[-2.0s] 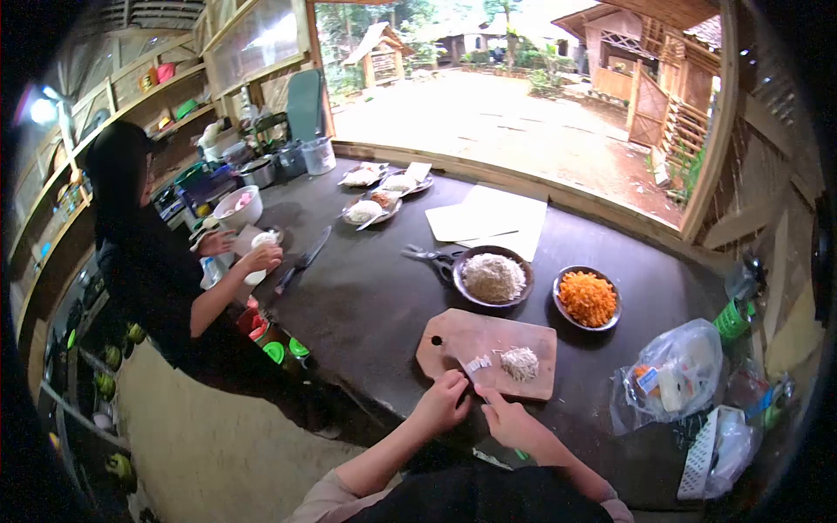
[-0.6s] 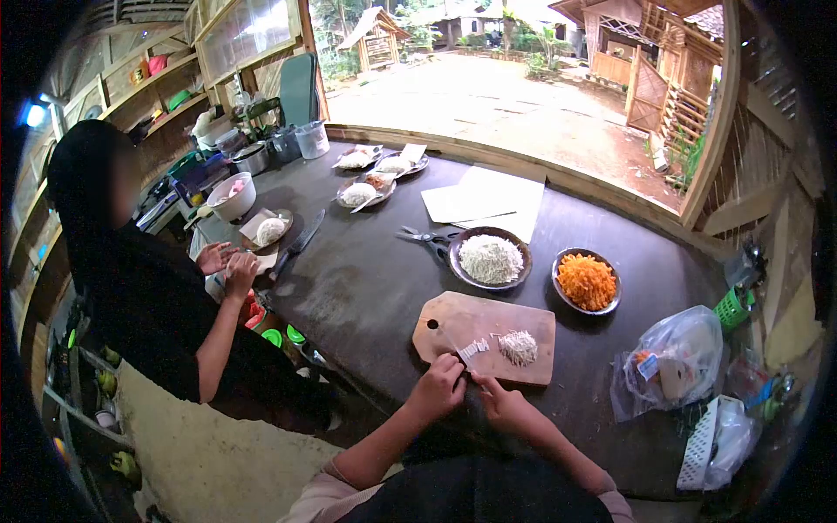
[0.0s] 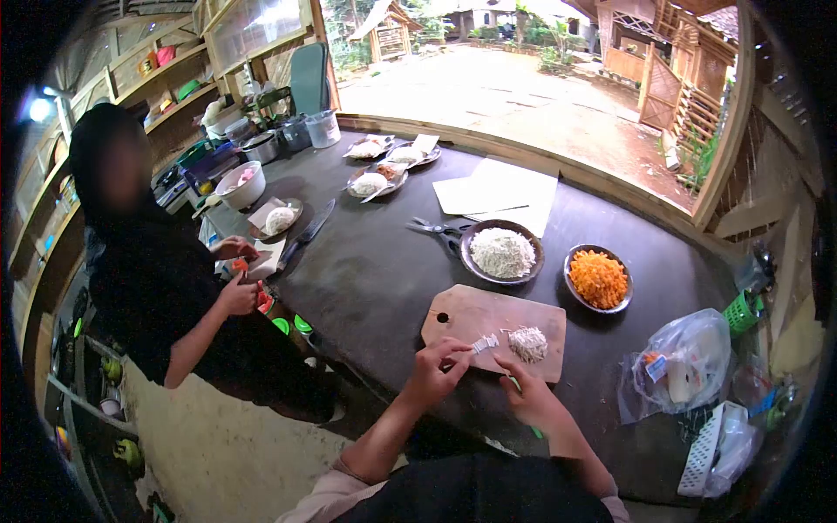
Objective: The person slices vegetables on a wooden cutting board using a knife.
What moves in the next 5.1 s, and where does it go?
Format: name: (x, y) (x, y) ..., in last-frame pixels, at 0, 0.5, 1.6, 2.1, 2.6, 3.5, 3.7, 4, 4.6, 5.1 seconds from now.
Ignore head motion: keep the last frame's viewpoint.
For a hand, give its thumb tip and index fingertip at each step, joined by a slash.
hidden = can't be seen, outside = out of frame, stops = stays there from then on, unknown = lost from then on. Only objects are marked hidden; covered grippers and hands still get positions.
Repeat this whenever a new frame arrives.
green-handled kitchen knife: (504, 373) (503, 371) (510, 354) (530, 350) (553, 329) (544, 336) stops
white vegetable piece: (467, 350) (471, 351) (470, 344) (461, 335) (458, 336) (453, 338) (451, 338) (453, 341) (450, 346) (447, 349)
small bunch of white vegetable slices: (485, 343) (485, 343) (483, 343) (485, 342) (485, 342) (485, 337) (484, 339) (495, 337) (519, 334) (520, 335)
left hand: (469, 356)/(467, 350) (468, 355)/(464, 363) (472, 357)/(466, 348) (459, 346)/(460, 336) (472, 371)/(460, 334) (460, 366)/(457, 340) (460, 367)/(456, 342) (462, 365)/(459, 341) (491, 350)/(492, 338) (510, 339)/(500, 336)
right hand: (502, 380)/(497, 354) (507, 382)/(501, 351) (510, 374)/(505, 349) (527, 366)/(528, 341) (554, 350)/(562, 330) (473, 342)/(486, 322) (480, 342)/(485, 334) (486, 340)/(488, 336) (526, 328)/(525, 318) (532, 329)/(530, 317)

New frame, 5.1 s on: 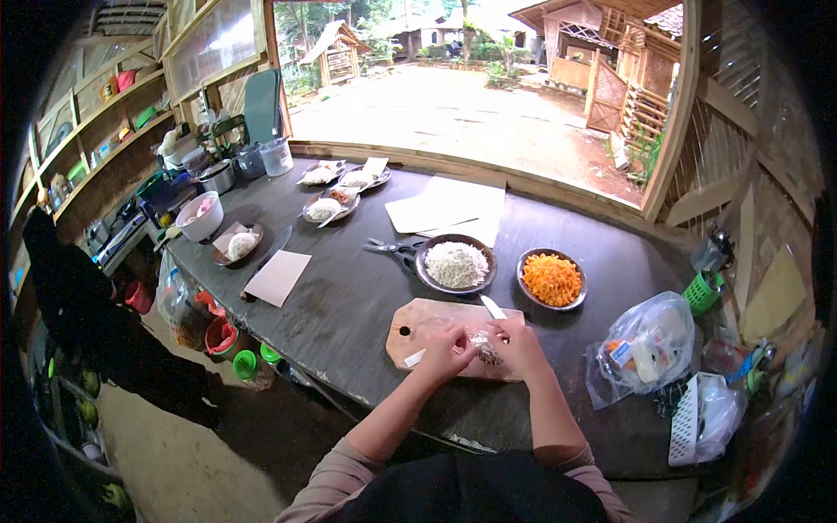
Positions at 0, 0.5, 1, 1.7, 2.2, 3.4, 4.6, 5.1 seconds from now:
green-handled kitchen knife: (506, 327) (506, 327) (517, 344) (524, 335) (474, 375) (481, 362) (458, 362) (458, 363)
white vegetable piece: (415, 358) (415, 358) (415, 358) (434, 347) (430, 352) (442, 351) stops
left hand: (472, 343)/(462, 342) (468, 347)/(463, 343) (462, 345)/(454, 343) (437, 346)/(429, 349) (426, 359)/(418, 362) (439, 368)/(441, 355) (444, 374)/(445, 358) (445, 373)/(446, 358)
right hand: (491, 331)/(488, 320) (496, 332)/(494, 320) (515, 351)/(521, 332) (523, 341)/(524, 323) (488, 377)/(475, 361) (489, 372)/(482, 353) (472, 383)/(465, 361) (472, 382)/(466, 360)

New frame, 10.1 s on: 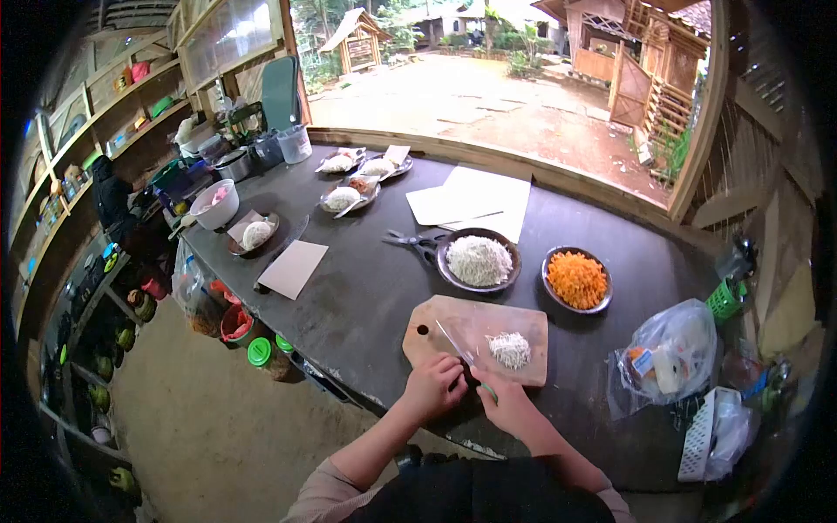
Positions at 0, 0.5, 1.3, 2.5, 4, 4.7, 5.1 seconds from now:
green-handled kitchen knife: (472, 366) (474, 366) (474, 368) (475, 366) (518, 351) (520, 346) (529, 342)
white vegetable piece: (462, 362) (463, 362) (462, 362) (463, 362) hidden (446, 371) (446, 371)
left hand: (462, 376)/(460, 369) (463, 374)/(460, 369) (461, 376)/(458, 370) (466, 382)/(461, 366) (478, 372)/(479, 348) (486, 344)/(488, 336) (490, 348)/(488, 343)
right hand: (480, 388)/(474, 367) (483, 389)/(474, 368) (480, 387)/(474, 367) (484, 379)/(475, 362) (523, 363)/(518, 340) (524, 363)/(520, 340) (534, 357)/(531, 336)

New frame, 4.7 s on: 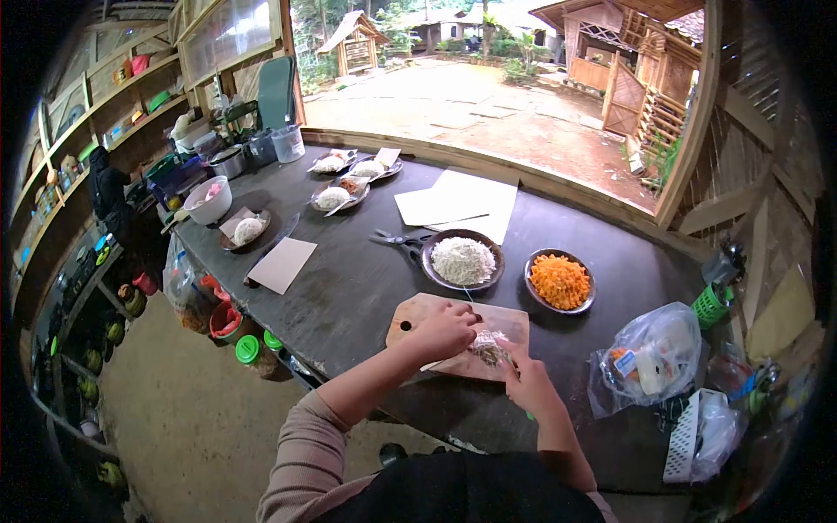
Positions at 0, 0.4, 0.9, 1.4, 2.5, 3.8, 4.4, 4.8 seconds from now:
green-handled kitchen knife: (500, 343) (509, 339) (509, 336) (526, 346) (473, 369) stops
white vegetable piece: (429, 366) (429, 366) hidden hidden (433, 360) (461, 357) stops
left hand: (467, 341)/(470, 333) (471, 345)/(470, 339) (471, 336)/(476, 332) (494, 338)/(486, 334) (446, 366)/(444, 356) (448, 374)/(460, 362) (452, 381)/(459, 366) (455, 382)/(459, 366)
right hand: (503, 358)/(500, 336) (514, 353)/(511, 333) (512, 356)/(511, 337) (530, 354)/(531, 340) (478, 374)/(473, 351) (479, 381)/(474, 356) (483, 390)/(478, 368) (481, 386)/(478, 368)

